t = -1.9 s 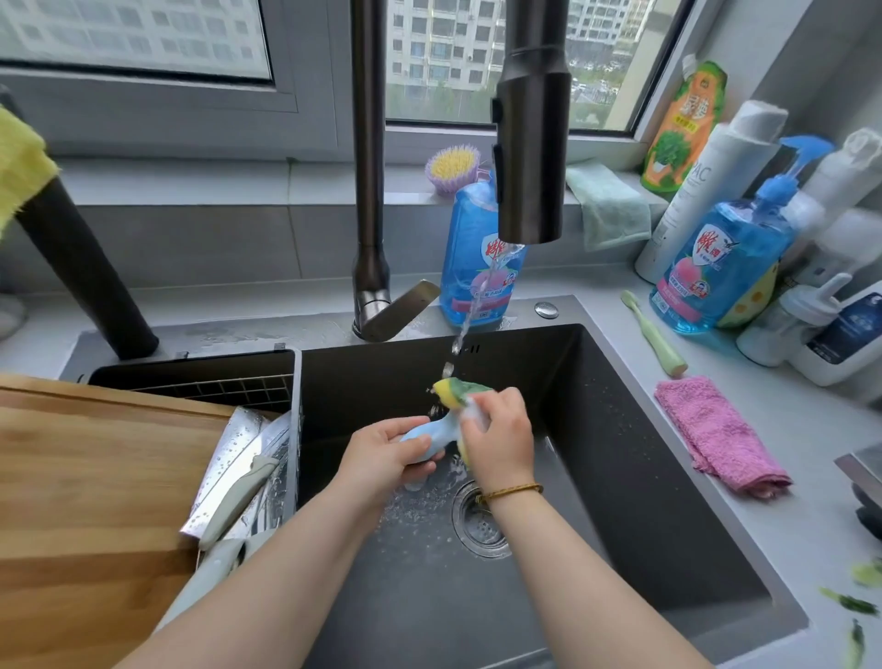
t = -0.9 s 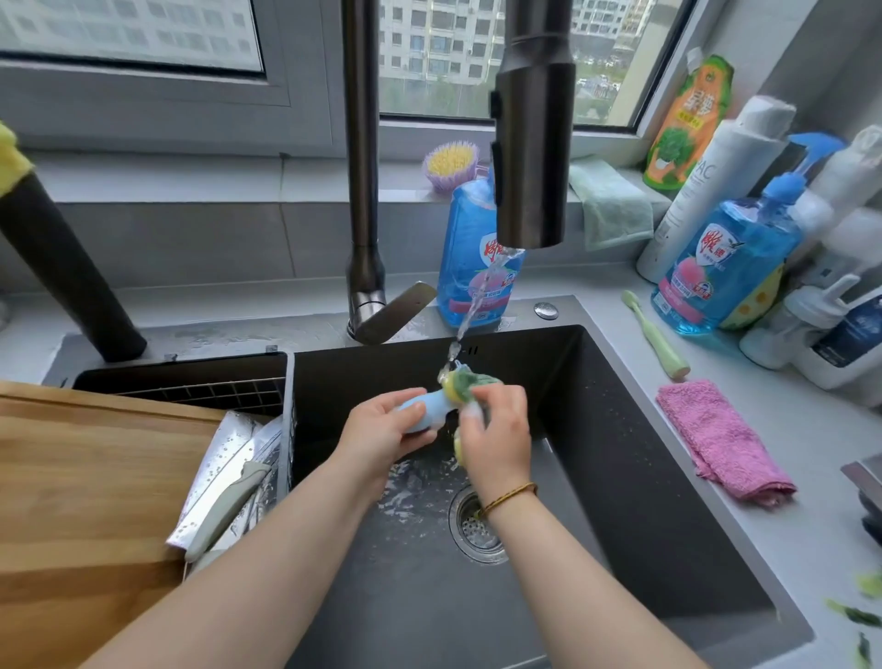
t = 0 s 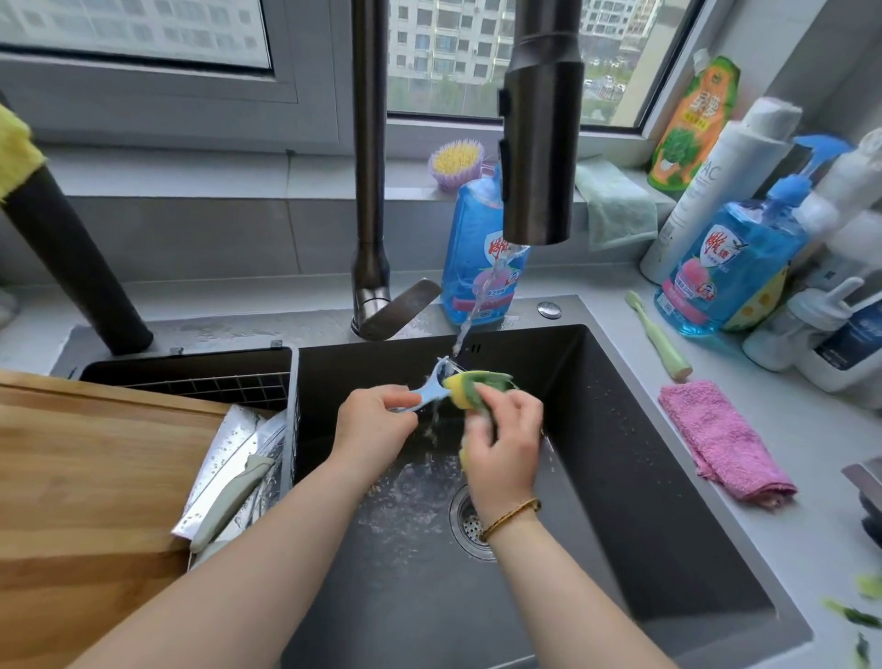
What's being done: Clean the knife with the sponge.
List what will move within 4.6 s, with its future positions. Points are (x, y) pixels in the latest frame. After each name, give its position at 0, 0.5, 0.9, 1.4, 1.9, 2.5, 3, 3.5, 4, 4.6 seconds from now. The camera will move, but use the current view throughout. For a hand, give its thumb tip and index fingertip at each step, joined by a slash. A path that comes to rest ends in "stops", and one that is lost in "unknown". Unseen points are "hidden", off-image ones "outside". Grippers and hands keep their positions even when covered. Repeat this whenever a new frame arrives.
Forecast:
light blue peeler: (431, 390) (423, 409) (421, 391) (409, 416) (417, 420) (415, 424) (462, 440) (463, 480) (469, 440) (438, 387)
yellow and green sponge: (475, 390) (450, 394) (422, 405) (459, 406) (475, 383) (467, 414) (572, 499) (600, 615) hidden hidden
left hand: (409, 409)/(417, 389) (415, 414)/(408, 374) (390, 411)/(393, 383) (374, 421)/(390, 392) (379, 427)/(395, 400) (379, 425)/(389, 395) (413, 452)/(417, 418) (421, 505)/(419, 464) (439, 474)/(435, 437) (419, 408)/(434, 398)
right hand: (483, 402)/(478, 387) (461, 397)/(455, 377) (432, 431)/(421, 420) (469, 405)/(464, 381) (475, 387)/(472, 364) (466, 411)/(459, 387) (578, 512)/(576, 498) outside/(642, 634) (469, 476)/(474, 463) (432, 375)/(429, 385)

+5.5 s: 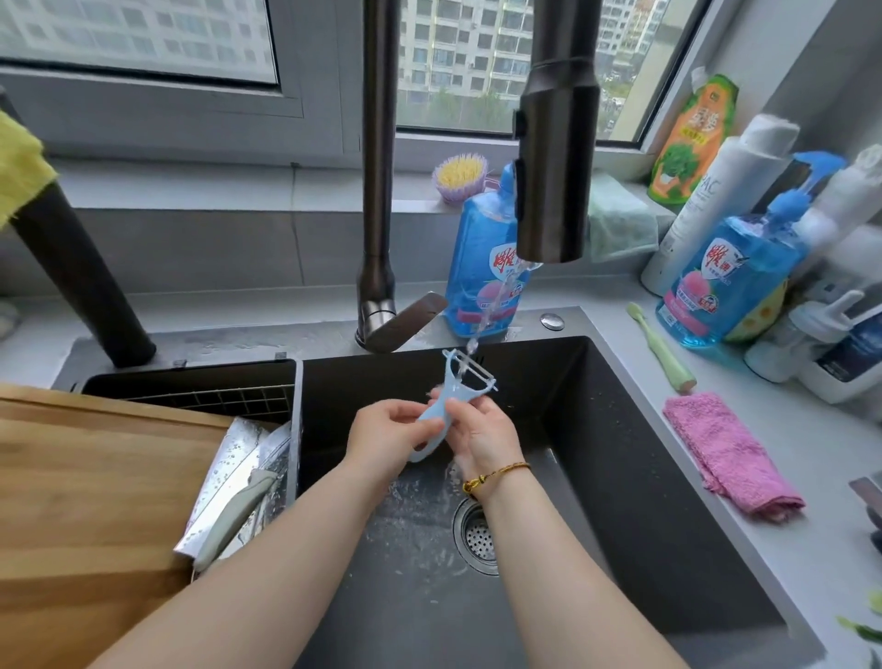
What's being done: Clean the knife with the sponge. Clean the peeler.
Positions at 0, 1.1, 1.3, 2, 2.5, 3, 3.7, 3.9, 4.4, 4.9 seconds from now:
light blue peeler: (444, 404) (378, 434) (225, 520) outside outside hidden hidden hidden hidden hidden
yellow and green sponge: hidden hidden (676, 641) (676, 641) (676, 641) (676, 641) (533, 484) (487, 427) (450, 393) (449, 412)
left hand: (437, 414)/(431, 404) (355, 462)/(359, 452) (178, 533)/(177, 531) outside outside (349, 632)/(369, 592) (393, 555)/(394, 514) (439, 485)/(440, 471) (458, 400)/(443, 355) (455, 364)/(446, 392)
right hand: (446, 390)/(437, 379) (389, 429)/(374, 430) (301, 509)/(289, 528) outside/(260, 641) outside/(280, 630) outside/(562, 613) (529, 546)/(562, 493) (475, 454)/(497, 428) (453, 386)/(475, 357) (453, 373)/(441, 388)

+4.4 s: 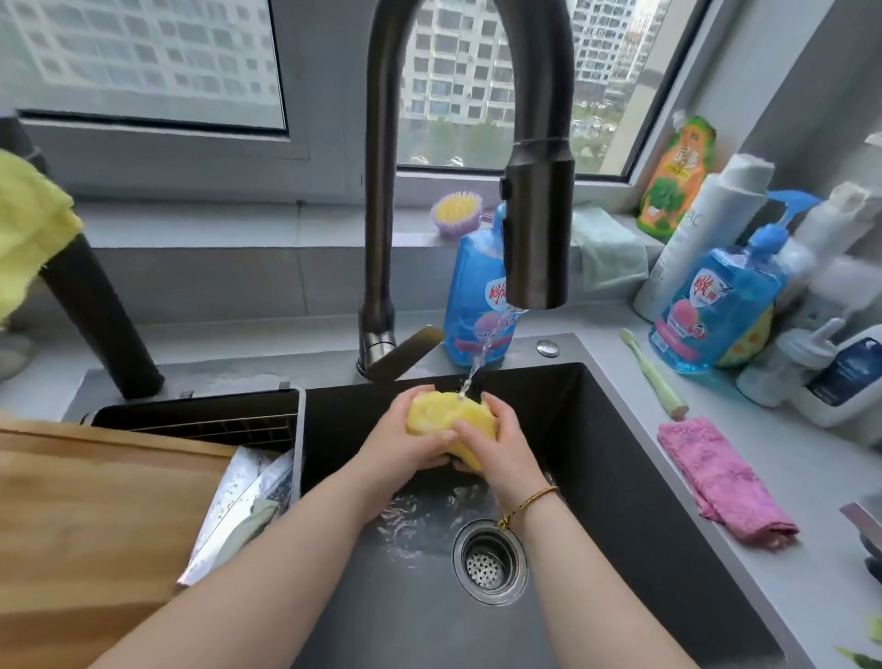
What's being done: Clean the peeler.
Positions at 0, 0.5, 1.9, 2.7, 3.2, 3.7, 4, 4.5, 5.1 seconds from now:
yellow and green sponge: (449, 419) (448, 438) (449, 450) (439, 438) (470, 434) (454, 449) (436, 422) (452, 433) (468, 435)
left hand: (456, 430)/(441, 386) (453, 394)/(445, 420) (431, 397)/(449, 412) (416, 381)/(441, 406) (494, 400)/(484, 415) (432, 383)/(450, 410) (418, 385)/(421, 391) (447, 382)/(454, 414) (439, 358)/(449, 398)
right hand: (450, 416)/(472, 387) (451, 402)/(440, 417) (471, 409)/(450, 422) (462, 392)/(442, 410) (493, 406)/(488, 409) (479, 405)/(457, 418) (420, 394)/(445, 393) (464, 386)/(439, 397) (447, 400)/(456, 410)

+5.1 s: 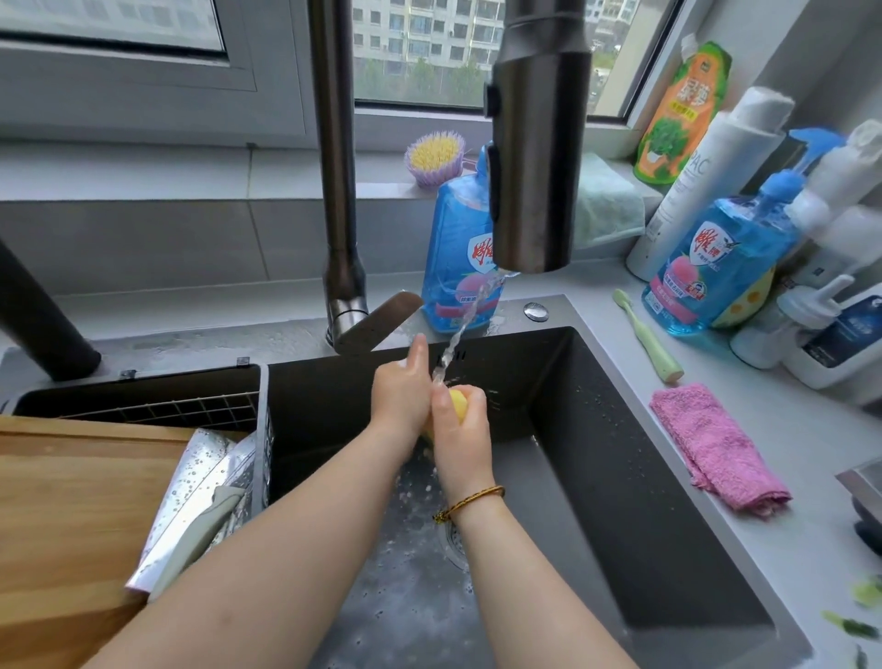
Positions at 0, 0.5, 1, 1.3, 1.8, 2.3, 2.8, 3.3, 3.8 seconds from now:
yellow and green sponge: (452, 406) (446, 405) (439, 404) (440, 415) (441, 432) (401, 441) (356, 451) (218, 327) (217, 333)
left hand: (416, 327)/(429, 373) (419, 333)/(436, 363) (410, 368)/(415, 361) (414, 339)/(438, 372) (424, 389)/(422, 378) (398, 441)/(420, 487) (330, 476)/(319, 403) (183, 331)/(177, 285) (186, 331)/(174, 290)
right hand: (426, 375)/(437, 386) (448, 340)/(431, 363) (422, 378)/(444, 377) (425, 352)/(412, 377) (463, 403)/(465, 396) (433, 454)/(409, 476) (364, 465)/(373, 419) (232, 329)/(239, 292) (227, 343)/(237, 284)

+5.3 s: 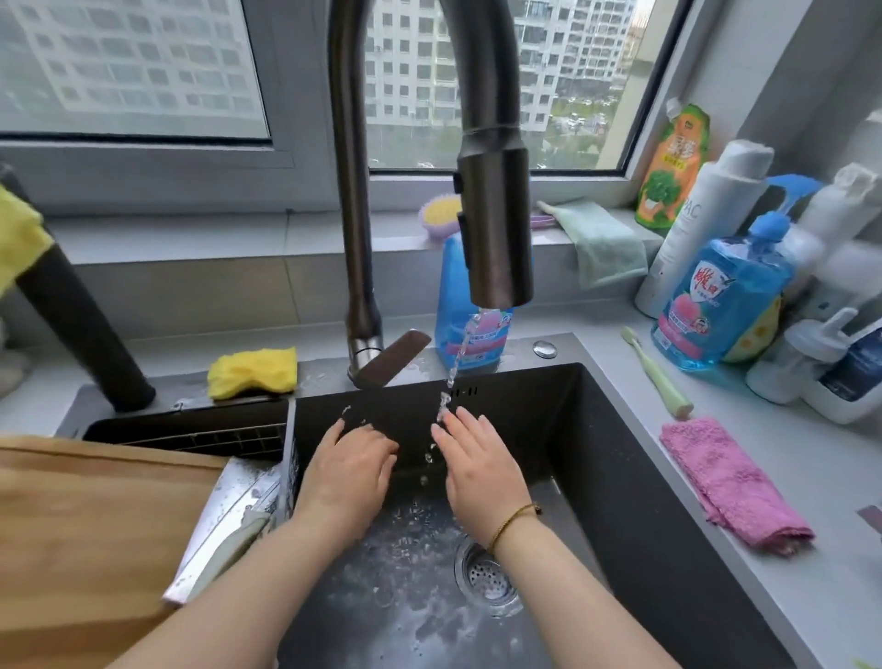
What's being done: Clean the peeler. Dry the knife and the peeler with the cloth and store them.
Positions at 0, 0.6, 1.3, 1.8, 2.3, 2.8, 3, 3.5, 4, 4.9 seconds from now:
yellow cloth: (19, 234) (19, 234) (19, 234) (19, 234) (19, 234) outside outside (16, 436) (335, 623) (313, 591)
left hand: (388, 454)/(395, 456) (338, 512)/(322, 448) (281, 516)/(297, 485) (65, 552)/(90, 509) outside outside outside outside/(80, 512) (244, 643)/(258, 576) (281, 581)/(303, 571)
right hand: (450, 514)/(437, 457) (425, 434)/(417, 372) (383, 426)/(386, 358) (369, 408)/(371, 339) outside/(57, 341) outside outside outside (390, 592)/(382, 562) outside/(263, 607)

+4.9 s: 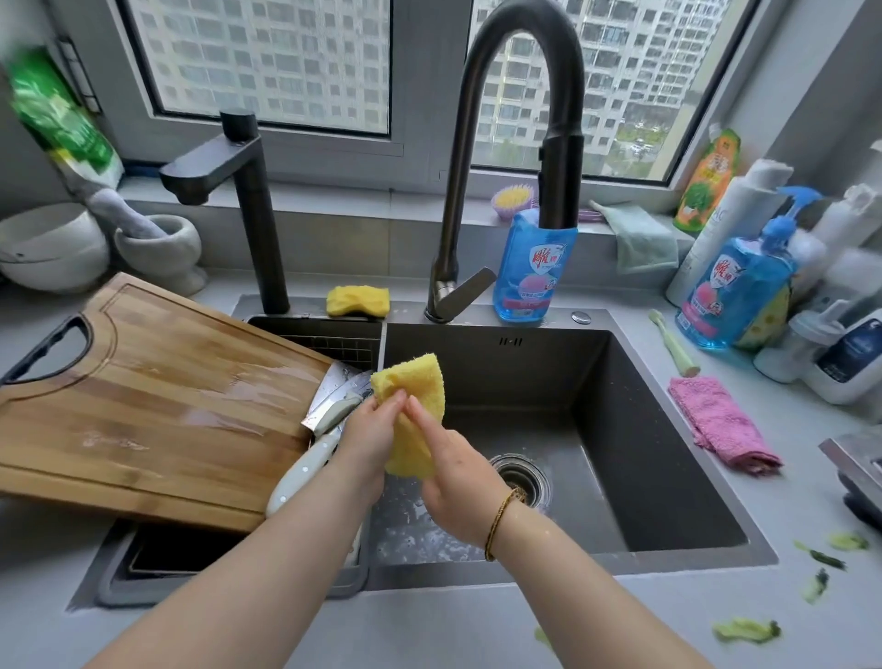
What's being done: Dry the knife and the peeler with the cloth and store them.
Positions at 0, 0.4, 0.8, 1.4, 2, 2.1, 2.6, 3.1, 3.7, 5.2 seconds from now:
yellow cloth: (412, 410) (426, 406) (412, 428) (418, 406) (395, 409) (392, 410) (383, 401) (386, 352) (477, 391) (433, 383)
small white-handled knife: (345, 406) (345, 406) (345, 406) (345, 406) (351, 397) (351, 396) (318, 380) (358, 391) (378, 390) (382, 405)
left hand: (402, 386)/(412, 389) (393, 364)/(423, 368) (392, 374)/(419, 385) (340, 435)/(307, 432) (356, 411)/(332, 392) (350, 406)/(330, 392) (315, 392)/(304, 388) (350, 378)/(370, 407) (354, 401)/(368, 420) (346, 423)/(374, 425)
right hand: (419, 464)/(400, 383) (416, 440)/(425, 430) (415, 393)/(411, 384) (414, 377)/(420, 386) (389, 384)/(394, 384) (379, 390)/(387, 383) (382, 385)/(382, 382) (394, 388)/(376, 355) (497, 358)/(489, 339) (449, 370)/(438, 338)

